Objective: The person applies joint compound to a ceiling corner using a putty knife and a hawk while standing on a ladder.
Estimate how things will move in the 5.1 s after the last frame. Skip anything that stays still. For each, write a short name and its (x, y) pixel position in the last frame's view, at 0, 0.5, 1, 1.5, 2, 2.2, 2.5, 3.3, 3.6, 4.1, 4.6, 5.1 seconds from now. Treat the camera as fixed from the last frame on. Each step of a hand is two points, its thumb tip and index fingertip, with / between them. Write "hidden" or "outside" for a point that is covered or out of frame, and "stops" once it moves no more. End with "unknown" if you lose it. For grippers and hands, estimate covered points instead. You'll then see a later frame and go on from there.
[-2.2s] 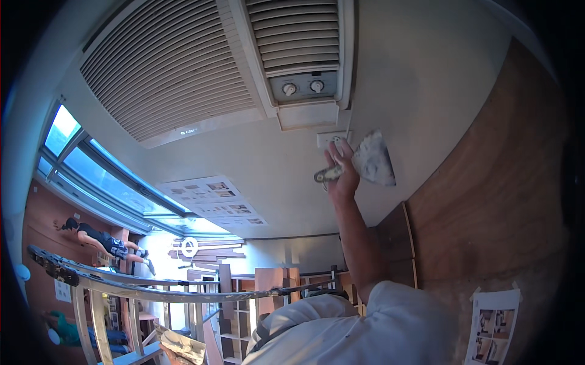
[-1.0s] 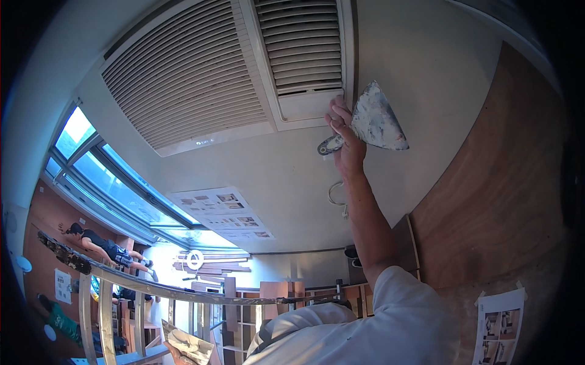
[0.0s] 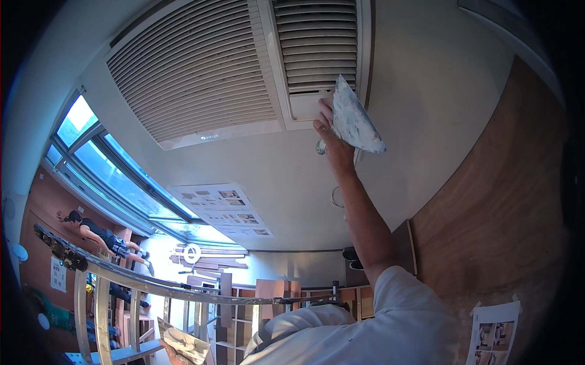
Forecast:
wide putty knife with black and yellow handle: (350, 123) (320, 106) (311, 96) (335, 87) (260, 232) (204, 243) (154, 248) (158, 254) (161, 254) (167, 250) (177, 244) (173, 246)
metal hawk plate with joint compound: (184, 343) (185, 342) (187, 345) (183, 345) (182, 344) (184, 347) (185, 342) (189, 333) stops
air conditioner control panel flap: (309, 107) (324, 106) stops
left hand: (158, 328)/(165, 319) (158, 333)/(166, 323) (162, 340)/(169, 329) (160, 343)/(167, 333) (159, 344)/(164, 333) (160, 344)/(165, 331) (161, 342)/(167, 330) (162, 336)/(168, 323) (162, 336)/(168, 323) (166, 335)/(172, 320) (168, 333)/(177, 322) (170, 334)/(178, 323)
right hand: (317, 123)/(329, 99) (328, 106)/(324, 97) (324, 98)/(322, 90) (336, 92)/(334, 89) (248, 251)/(243, 246) (197, 265)/(198, 266) (147, 271)/(149, 268) (149, 270)/(148, 276) (152, 268)/(150, 275) (161, 264)/(156, 269) (173, 256)/(168, 264) (173, 258)/(165, 268)

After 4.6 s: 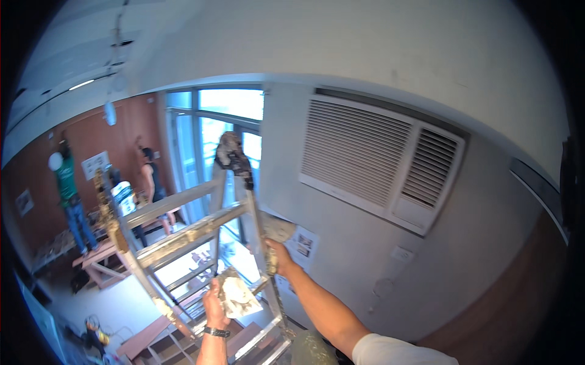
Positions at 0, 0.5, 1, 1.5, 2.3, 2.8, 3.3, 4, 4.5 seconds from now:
wide putty knife with black and yellow handle: (274, 235) (276, 233) (287, 248) (294, 236) (291, 230) (292, 230) (289, 241) (282, 224) (280, 224)
metal hawk plate with joint compound: (238, 295) (235, 293) (245, 305) outside outside outside outside (192, 341) (191, 345)
left hand: (213, 280)/(226, 279) (214, 280)/(226, 280) (220, 293)/(234, 294) outside outside outside outside (179, 343)/(185, 332) (189, 345)/(194, 334)
right hand: (265, 239)/(253, 242) (268, 240)/(254, 242) (278, 226)/(263, 227) (281, 220)/(267, 220) (280, 221)/(267, 217) (280, 218)/(267, 218) (279, 223)/(265, 227) (273, 228)/(256, 235) (271, 228)/(254, 234)

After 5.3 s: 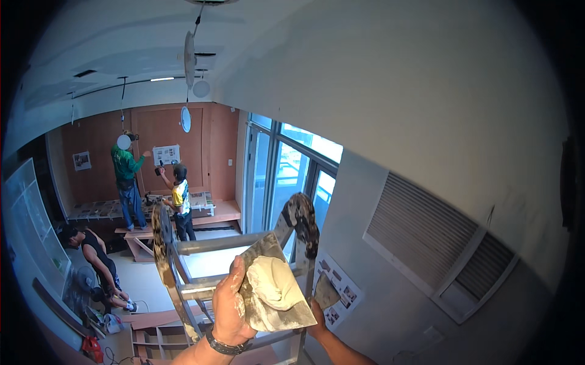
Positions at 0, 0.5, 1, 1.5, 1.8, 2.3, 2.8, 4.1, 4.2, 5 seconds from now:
wide putty knife with black and yellow handle: (324, 295) (327, 296) (328, 301) (341, 312) (333, 297) (308, 248) (250, 53) (285, 13) (292, 8) (254, 106)
metal hawk plate with joint compound: (274, 286) (300, 232) (305, 232) (304, 250) (306, 249) (207, 184) (185, 193) (175, 192) stops
left hand: (231, 260)/(260, 260) (282, 188)/(305, 204) (320, 188)/(321, 212) (324, 210)/(323, 237) (321, 213)/(319, 240) (204, 149)/(219, 164) (160, 170)/(175, 170) (152, 171)/(168, 170) stops
right hand: (313, 297)/(296, 300) (304, 299)/(296, 298) (305, 291)/(304, 289) (308, 290)/(328, 281) (320, 309)/(343, 292) (312, 273)/(311, 244) (251, 59)/(249, 52) (298, 14)/(296, 17) (307, 9)/(304, 13) (258, 117)/(257, 100)

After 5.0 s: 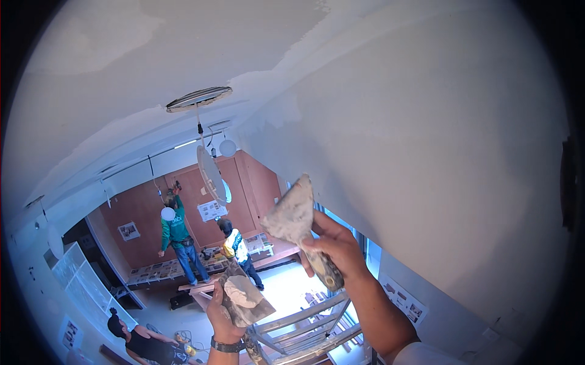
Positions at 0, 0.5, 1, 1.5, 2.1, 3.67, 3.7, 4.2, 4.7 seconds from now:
wide putty knife with black and yellow handle: (298, 224) (358, 281) (445, 315) (504, 347) hidden (563, 207) hidden (464, 326) (395, 303)
metal hawk plate with joint compound: (244, 296) (268, 280) (329, 280) (348, 287) (339, 283) (343, 297) (350, 294) (348, 297) (360, 305)
left hand: (215, 283)/(229, 277) (242, 259)/(261, 258) (312, 251)/(338, 256) (328, 267)/(347, 276) (324, 266)/(342, 279) (331, 268)/(352, 275) (322, 269)/(341, 274) (321, 276)/(344, 279) (337, 275)/(362, 277)
right hand: (307, 242)/(298, 211) (364, 315)/(362, 289) (409, 341)/(418, 320) (460, 359)/(467, 338) unknown

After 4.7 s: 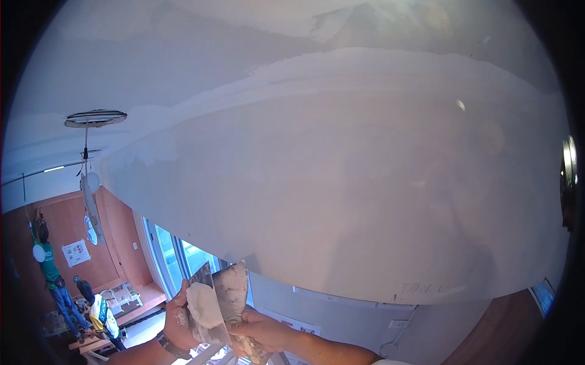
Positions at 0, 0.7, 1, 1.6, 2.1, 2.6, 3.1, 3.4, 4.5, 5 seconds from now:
wide putty knife with black and yellow handle: (233, 299) (210, 315) (204, 314) (204, 321) (205, 321) (202, 320) (198, 316) (195, 315) (193, 323) (224, 332)
metal hawk plate with joint compound: (207, 307) (200, 293) (195, 289) (196, 292) (193, 293) (191, 294) (189, 290) (187, 291) (176, 292) (205, 295)
left hand: (180, 282)/(200, 282) (176, 278)/(193, 278) (171, 275)/(187, 276) (175, 277)/(192, 275) (174, 281)/(187, 276) (171, 278)/(188, 279) (168, 275)/(188, 272) (164, 276)/(182, 273) (158, 278)/(176, 271) (179, 282)/(197, 277)
right hand: (226, 322)/(222, 328) (279, 76)/(346, 81) (206, 72)/(280, 79) (174, 105)/(226, 106) (161, 107)/(219, 98) (298, 51)/(356, 75) (297, 56)/(359, 76) unknown

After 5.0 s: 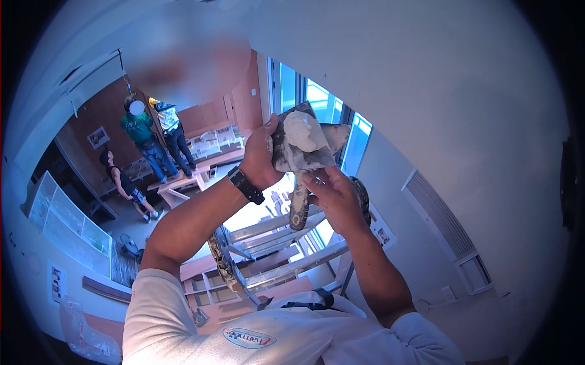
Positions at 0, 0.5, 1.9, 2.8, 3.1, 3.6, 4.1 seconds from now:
wide putty knife with black and yellow handle: (302, 190) (356, 190) (327, 184) (380, 237) (413, 257) hidden hidden
metal hawk plate with joint compound: (302, 139) (299, 136) (300, 141) (317, 165) (332, 182) (336, 178) (329, 189)
left hand: (276, 115)/(301, 116) (270, 119)/(289, 119) (291, 116)/(304, 124) (311, 130)/(321, 139) (320, 146)/(329, 154) (339, 146)/(351, 158) (336, 154)/(349, 166)
right hand: (308, 174)/(305, 161) (356, 223)/(350, 194) (352, 219)/(334, 197) (389, 262)/(394, 230) (402, 296)/(403, 264) unknown

